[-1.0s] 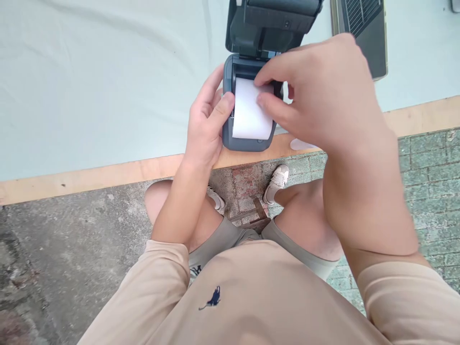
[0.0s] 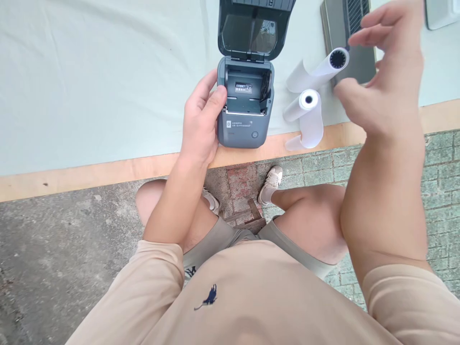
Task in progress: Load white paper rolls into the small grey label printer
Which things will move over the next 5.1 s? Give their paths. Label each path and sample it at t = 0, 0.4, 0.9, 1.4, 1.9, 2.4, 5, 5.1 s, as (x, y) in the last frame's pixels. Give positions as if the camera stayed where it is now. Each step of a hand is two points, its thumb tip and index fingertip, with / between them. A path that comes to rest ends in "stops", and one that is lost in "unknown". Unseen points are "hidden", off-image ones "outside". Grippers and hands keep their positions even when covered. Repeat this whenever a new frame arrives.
white paper roll with narrow core: (303, 107) (301, 107) (276, 143) (246, 86) (247, 100) (248, 108) hidden (391, 56)
left hand: (224, 88)/(230, 67) (224, 87)/(230, 66) (224, 88)/(230, 67) (226, 95)/(228, 72) (225, 93)/(229, 74) (229, 105)/(233, 72) (228, 86)/(221, 71) (228, 86)/(221, 72)

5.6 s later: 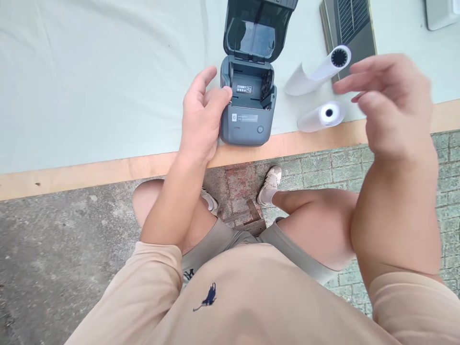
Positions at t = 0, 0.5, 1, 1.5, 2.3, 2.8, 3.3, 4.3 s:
small grey label printer: (249, 93) (248, 92) (245, 92) (243, 94) (249, 104) (249, 100) (247, 92) (249, 93)
white paper roll with wide black core: (323, 70) (349, 53) (251, 102) (245, 104) (246, 132) (246, 132) (246, 132) (345, 53)
left hand: (228, 84)/(221, 67) (228, 83)/(226, 69) (230, 94)/(225, 70) (236, 101)/(226, 70) (241, 93)/(233, 70) (221, 83)/(222, 62) (225, 82)/(225, 63) (231, 85)/(230, 64)
right hand: (341, 106)/(350, 67) (345, 71)/outside (249, 101)/(244, 73) (239, 124)/(247, 113) (251, 112)/(249, 64) (258, 122)/(249, 58) outside/(305, 17) (342, 79)/(339, 52)

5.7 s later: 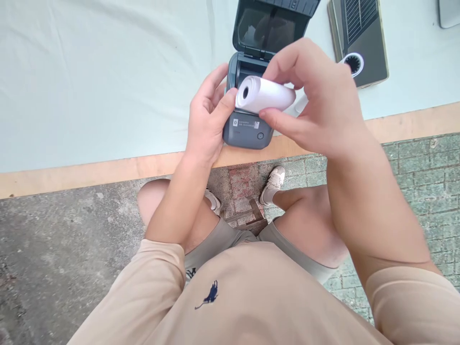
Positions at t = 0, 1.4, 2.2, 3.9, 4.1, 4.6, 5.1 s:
white paper roll with narrow core: (264, 95) (270, 70) (262, 65) (264, 78) (260, 81) (273, 52) (260, 69)
right hand: (268, 117)/(268, 89) (280, 98)/(268, 62) (273, 85)/(284, 76) (274, 99)/(285, 90) (278, 101)/(278, 90) (271, 87)/(309, 80) (261, 108)/(294, 99)

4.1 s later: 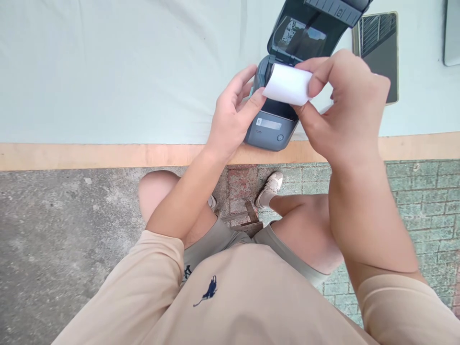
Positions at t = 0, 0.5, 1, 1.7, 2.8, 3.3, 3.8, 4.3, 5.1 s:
white paper roll with narrow core: (289, 84) (314, 58) (300, 72) (277, 106) (285, 99) (271, 116) (319, 102) (293, 121) (276, 94)
left hand: (261, 94)/(264, 68) (263, 90)/(265, 67) (299, 139)/(297, 55) (286, 115)/(274, 82) (289, 128)/(283, 77) (283, 112)/(291, 81) (299, 156)/(313, 61) (292, 125)/(304, 91) (271, 121)/(263, 112)
right hand: (304, 107)/(308, 96) (309, 91)/(344, 90) (299, 109)/(328, 105) (315, 129)/(311, 135) (319, 120)/(345, 76) (296, 151)/(289, 138) (318, 117)/(331, 94) (299, 130)/(300, 96) (287, 99)/(272, 78)

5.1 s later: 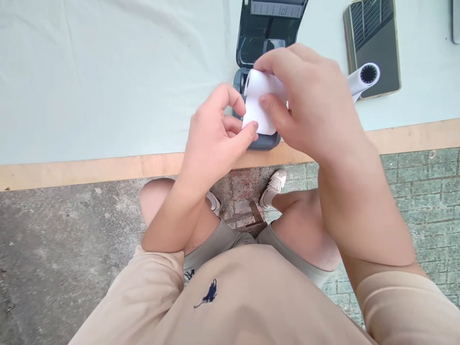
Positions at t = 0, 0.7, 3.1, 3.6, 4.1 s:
small grey label printer: (260, 100) (260, 100) hidden (258, 79) (251, 58)
white paper roll with narrow core: (264, 96) (263, 99) (247, 122) stops
left hand: (259, 125)/(249, 117) (237, 110)/(230, 119) unknown
right hand: (274, 102)/(257, 81) (274, 99)/(273, 105) unknown

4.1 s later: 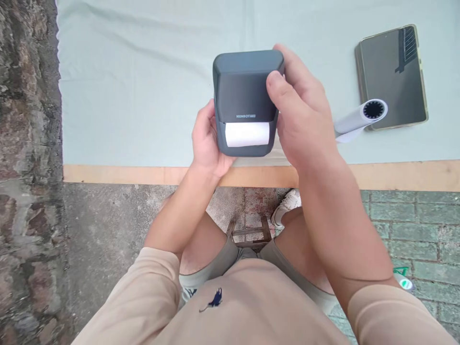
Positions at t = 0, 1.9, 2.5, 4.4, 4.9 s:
small grey label printer: (247, 103) (245, 108) (245, 107) (251, 118) (245, 122)
white paper roll with wide black core: (361, 117) (361, 117) (361, 117) (250, 123) (241, 143)
white paper roll with narrow core: (247, 133) (430, 36) (349, 89) stops
left hand: (213, 100)/(241, 97) (219, 105)/(241, 107) (220, 104)/(240, 104) (235, 129)/(242, 115) (227, 113)/(245, 111)
right hand: (271, 78)/(264, 53) (436, 21)/outside (391, 117)/(388, 93) (285, 54)/outside (247, 120)/(249, 83)

